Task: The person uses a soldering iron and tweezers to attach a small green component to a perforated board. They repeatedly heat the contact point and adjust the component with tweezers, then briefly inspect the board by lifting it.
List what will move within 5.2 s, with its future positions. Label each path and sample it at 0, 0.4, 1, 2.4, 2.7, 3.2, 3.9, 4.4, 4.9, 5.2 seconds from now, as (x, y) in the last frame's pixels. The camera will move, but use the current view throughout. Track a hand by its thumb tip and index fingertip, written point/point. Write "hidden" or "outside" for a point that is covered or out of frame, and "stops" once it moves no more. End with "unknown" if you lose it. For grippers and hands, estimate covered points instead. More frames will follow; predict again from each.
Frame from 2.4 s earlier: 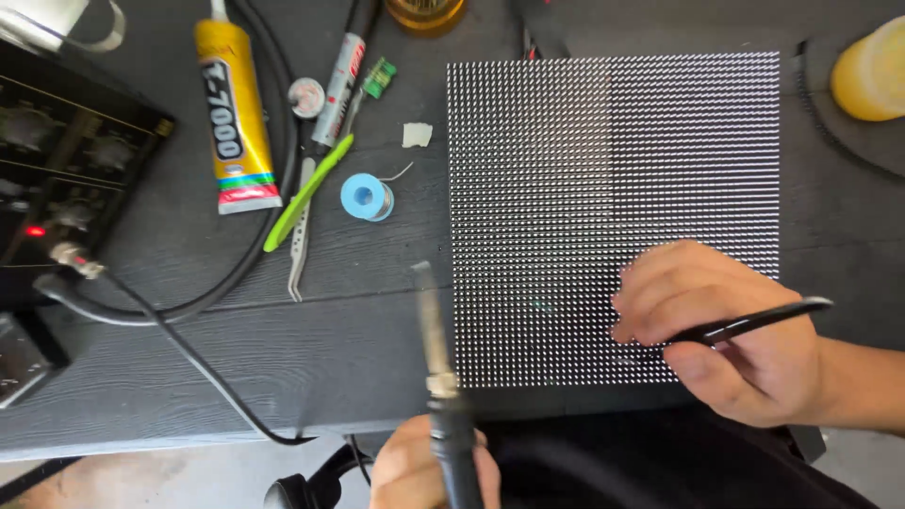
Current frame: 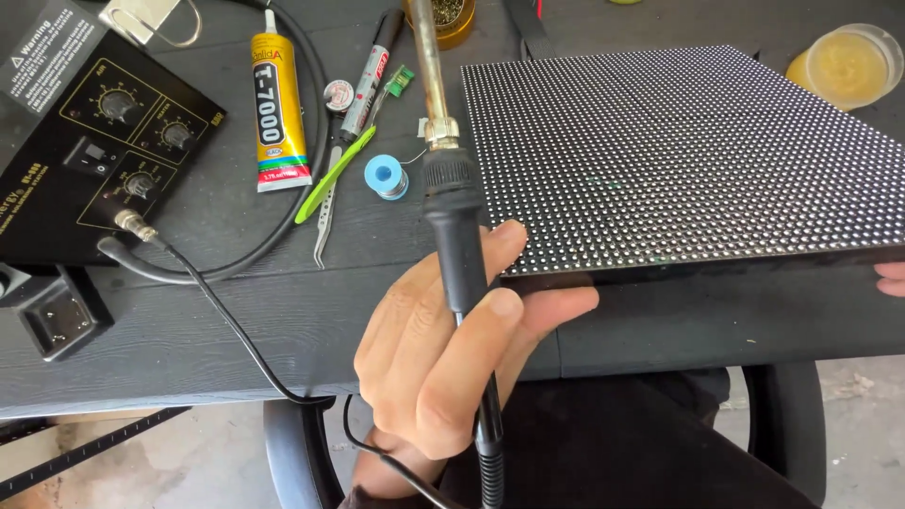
square black LED panel: (665, 148) (674, 173) (617, 205) (603, 195) stops
soldering iron: (454, 205) (479, 260) (488, 297) outside (735, 326) (670, 371) (649, 308) (637, 321) (626, 353) (620, 350)
black tweezers: hidden hidden (857, 273) hidden (528, 245) (538, 190) (515, 208) (523, 208) stops
left hand: (582, 298)/(498, 311) (581, 339)/(521, 344) (559, 378)/(522, 344) unknown

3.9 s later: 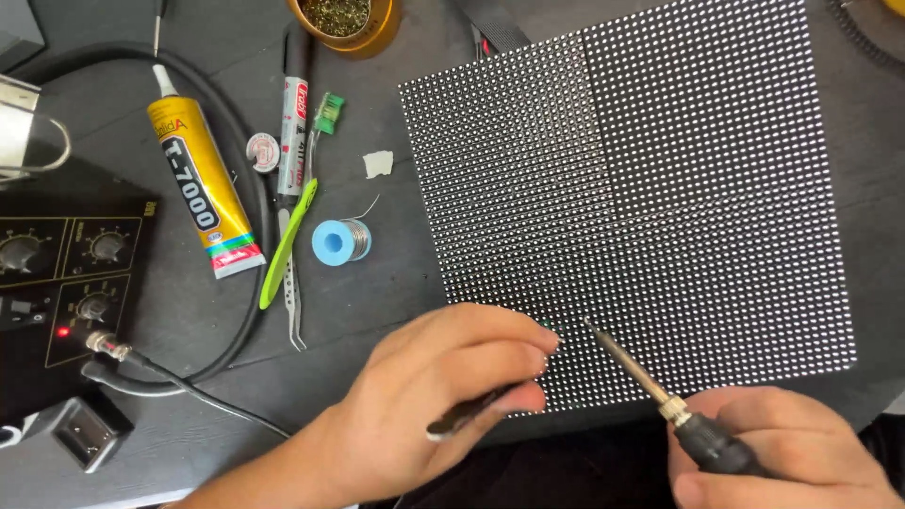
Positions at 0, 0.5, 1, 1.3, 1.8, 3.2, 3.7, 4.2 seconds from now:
soldering iron: (703, 438) (688, 425) (679, 446) (670, 440) (661, 436) (667, 455) stops
black tweezers: (474, 407) (492, 377) (503, 366) (505, 360) (506, 356) (517, 354) stops
left hand: (540, 398)/(536, 358) (534, 360)/(538, 340) (531, 338)/(543, 325) (528, 333)/(545, 317) (521, 326)/(544, 309) (522, 321)/(549, 309) stops
right hand: (686, 484)/(681, 486) (652, 429)/(680, 460) (697, 454)/(659, 421) (684, 448)/(660, 403) (675, 450)/(659, 401) (713, 449)/(654, 437) (703, 443)/(665, 455) (711, 447)/(655, 452)

